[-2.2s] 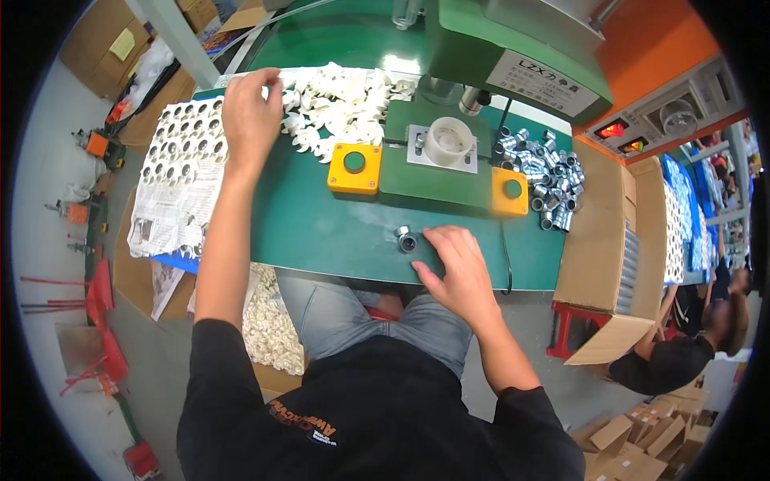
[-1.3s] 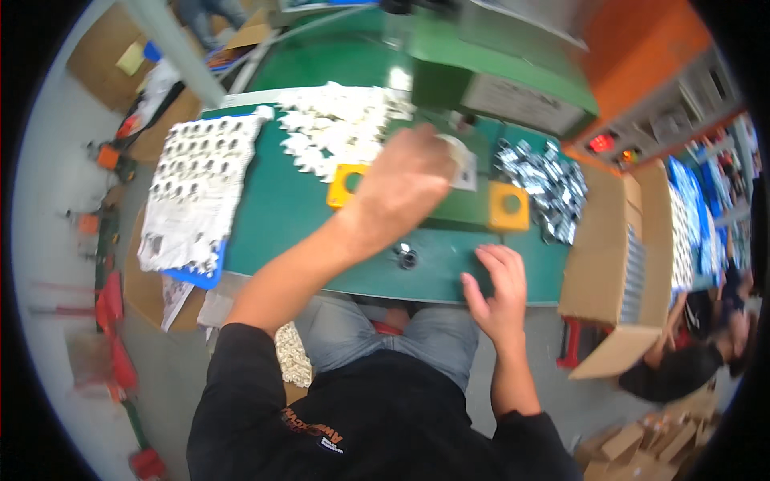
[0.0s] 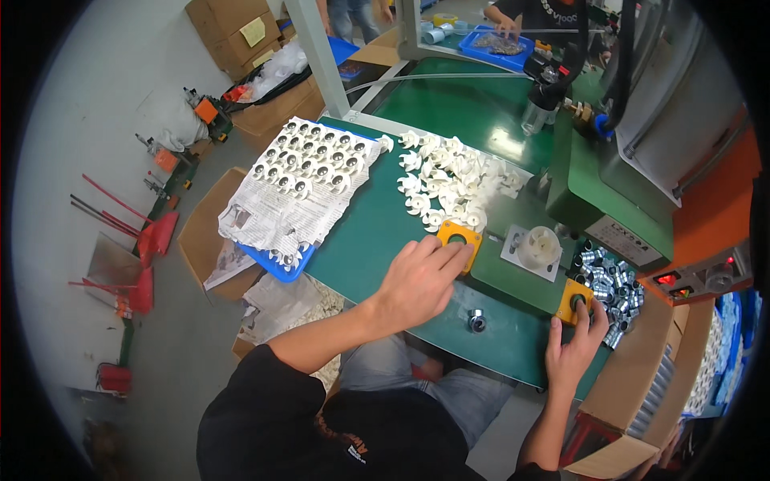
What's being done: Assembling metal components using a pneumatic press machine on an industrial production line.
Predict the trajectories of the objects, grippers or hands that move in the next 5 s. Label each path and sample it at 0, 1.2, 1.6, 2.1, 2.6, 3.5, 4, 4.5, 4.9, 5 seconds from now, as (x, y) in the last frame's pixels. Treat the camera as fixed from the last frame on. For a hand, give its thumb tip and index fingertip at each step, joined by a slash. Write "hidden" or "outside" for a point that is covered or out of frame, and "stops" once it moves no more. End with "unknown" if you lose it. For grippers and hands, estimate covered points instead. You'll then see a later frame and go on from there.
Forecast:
white plastic clip: (541, 243) hidden (507, 232) (301, 196) (315, 192) stops
shiny metal sleeve: (478, 322) (478, 325) (481, 322) (484, 323) (483, 321) (481, 324) (548, 304) (558, 224) stops
short metal ring: (475, 314) (475, 314) (475, 314) (475, 314) (475, 314) (482, 314) (544, 296) (549, 218) stops
left hand: (444, 282)/(470, 247) (569, 245)/(561, 227) (507, 251)/(502, 219) (310, 207)/(300, 188) (323, 205)/(317, 183) (543, 243)/(541, 201) (529, 236)/(522, 210) (525, 245)/(524, 214) (541, 241)/(541, 206) (534, 243)/(536, 208)
right hand: (556, 322)/(581, 304) (468, 326)/(483, 308) (473, 325)/(487, 309) (480, 323)/(490, 307) (478, 324)/(488, 306) (479, 333)/(489, 320) (531, 309)/(546, 301) (546, 231)/(558, 224) (545, 232)/(559, 216) (545, 233)/(560, 216)

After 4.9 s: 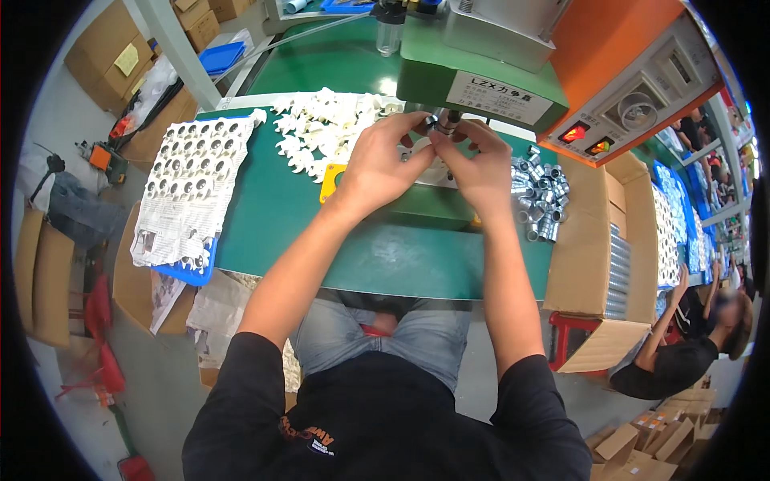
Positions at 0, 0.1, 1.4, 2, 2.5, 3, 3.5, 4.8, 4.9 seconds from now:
shiny metal sleeve: (442, 127) (443, 129) (418, 255) (419, 244) (405, 250) (413, 248) stops
short metal ring: (431, 121) (431, 123) (439, 149) (394, 244) (392, 242) (402, 239) stops
left hand: (432, 151)/(423, 119) (425, 155)/(418, 121) (434, 161)/(437, 146) (386, 256)/(393, 242) (370, 257)/(375, 244) (316, 132)/(324, 108) (327, 135)/(334, 111) (407, 164)/(401, 148) (409, 170)/(406, 143)
right hand: (434, 141)/(445, 123) (434, 142)/(446, 123) (418, 272)/(430, 250) (417, 271)/(430, 245) (388, 279)/(393, 256) (395, 268)/(398, 247) (417, 284)/(429, 253) (467, 274)/(483, 253) (471, 262)/(489, 239)

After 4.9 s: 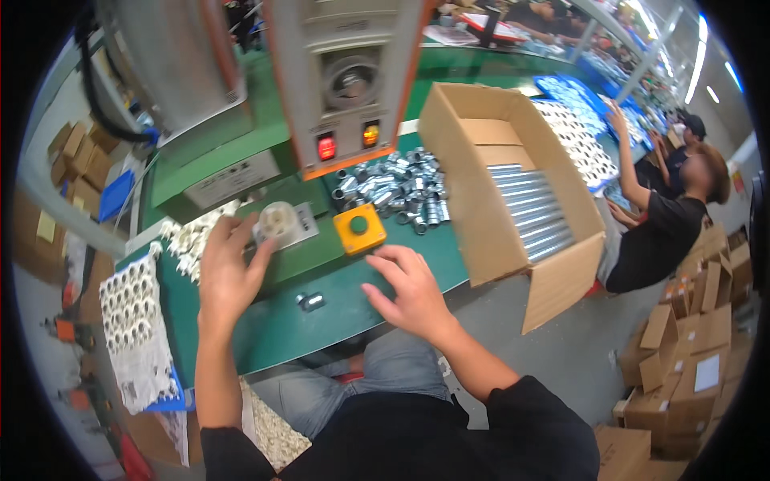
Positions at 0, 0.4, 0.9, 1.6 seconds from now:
left hand: (268, 243)/(255, 220) (239, 312)/(228, 293) (237, 299)/(224, 281) (243, 292)/(228, 276)
right hand: (369, 289)/(372, 260) (349, 263)/(357, 230) (354, 262)/(360, 230) (332, 316)/(328, 283)

